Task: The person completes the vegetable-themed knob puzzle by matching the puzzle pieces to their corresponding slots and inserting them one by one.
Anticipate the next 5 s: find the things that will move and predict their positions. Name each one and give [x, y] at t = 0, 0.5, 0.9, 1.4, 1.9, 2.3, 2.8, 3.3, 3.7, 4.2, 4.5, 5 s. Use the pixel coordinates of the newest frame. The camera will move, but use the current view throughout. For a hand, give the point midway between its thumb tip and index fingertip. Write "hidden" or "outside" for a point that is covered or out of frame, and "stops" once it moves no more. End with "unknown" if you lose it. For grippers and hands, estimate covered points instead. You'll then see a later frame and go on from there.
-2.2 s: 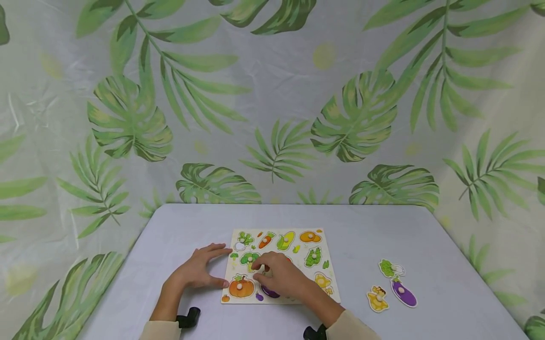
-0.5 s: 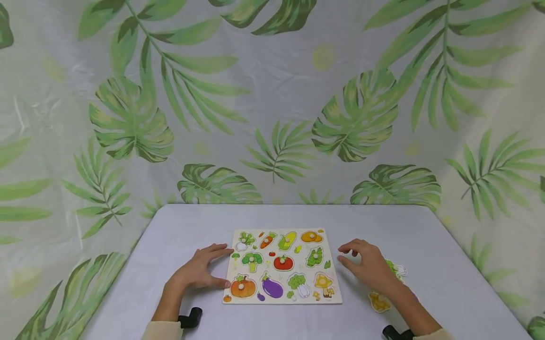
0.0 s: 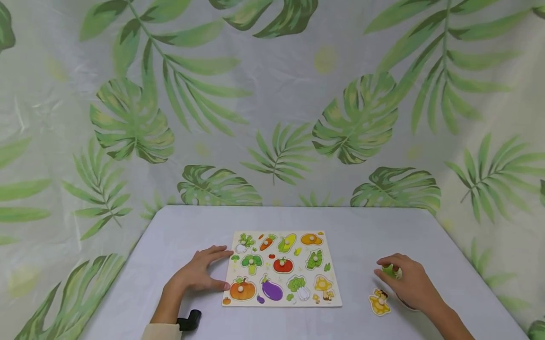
purple eggplant puzzle piece: [406, 297] [406, 297] [405, 297] [404, 295] [386, 278] [358, 270] [332, 270] [313, 276] [295, 276] [276, 282] [271, 289] [271, 288]
right hand: [377, 267] [396, 284] [399, 290] [402, 291] [387, 278] [362, 271] [335, 270] [316, 277] [300, 277] [280, 282] [274, 289] [271, 288]

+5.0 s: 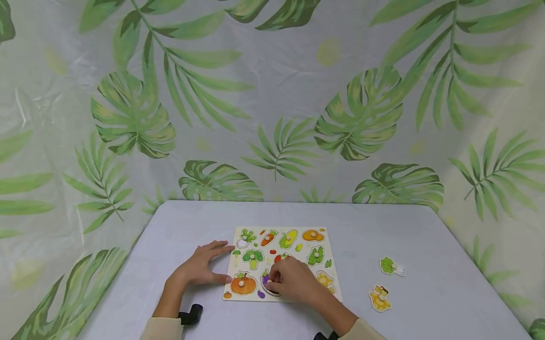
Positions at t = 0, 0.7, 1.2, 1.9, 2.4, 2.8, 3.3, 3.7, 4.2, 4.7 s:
right hand: [272, 284] [271, 285] [273, 279] [294, 268] [331, 256] [361, 254] [389, 255] [393, 260] [393, 266] [394, 267]

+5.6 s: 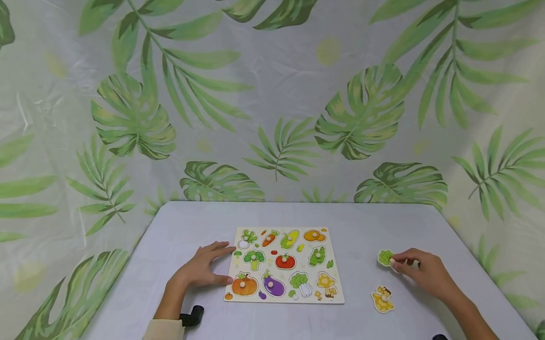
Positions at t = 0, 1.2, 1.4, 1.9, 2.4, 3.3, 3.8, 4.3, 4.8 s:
green and white cabbage puzzle piece: [389, 261] [356, 257] [349, 258] [329, 263] [314, 271] [302, 281] stops
right hand: [393, 260] [359, 258] [352, 259] [332, 264] [317, 272] [305, 281] stops

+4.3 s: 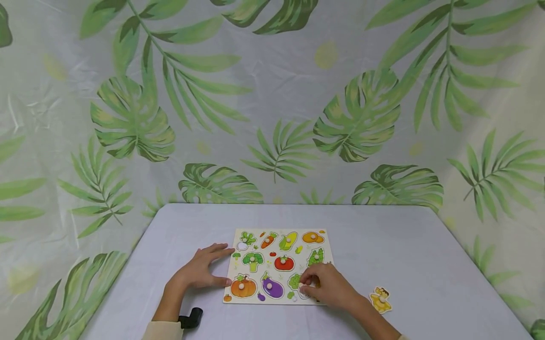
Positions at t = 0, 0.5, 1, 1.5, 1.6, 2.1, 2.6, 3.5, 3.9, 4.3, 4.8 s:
yellow mushroom puzzle piece: [381, 300] [381, 300] [381, 300] [381, 300] [381, 300] [381, 300] [381, 300] [382, 302] [381, 299] [372, 287] [366, 276]
right hand: [302, 285] [302, 283] [309, 275] [327, 270] [332, 269] [353, 273] [370, 286] [382, 296] [382, 297] [375, 285] [367, 275]

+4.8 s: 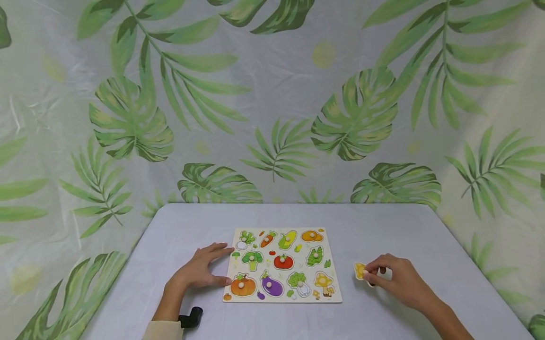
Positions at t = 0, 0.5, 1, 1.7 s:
yellow mushroom puzzle piece: [364, 274] [349, 271] [335, 276] hidden
right hand: [365, 272] [350, 271] [337, 275] unknown

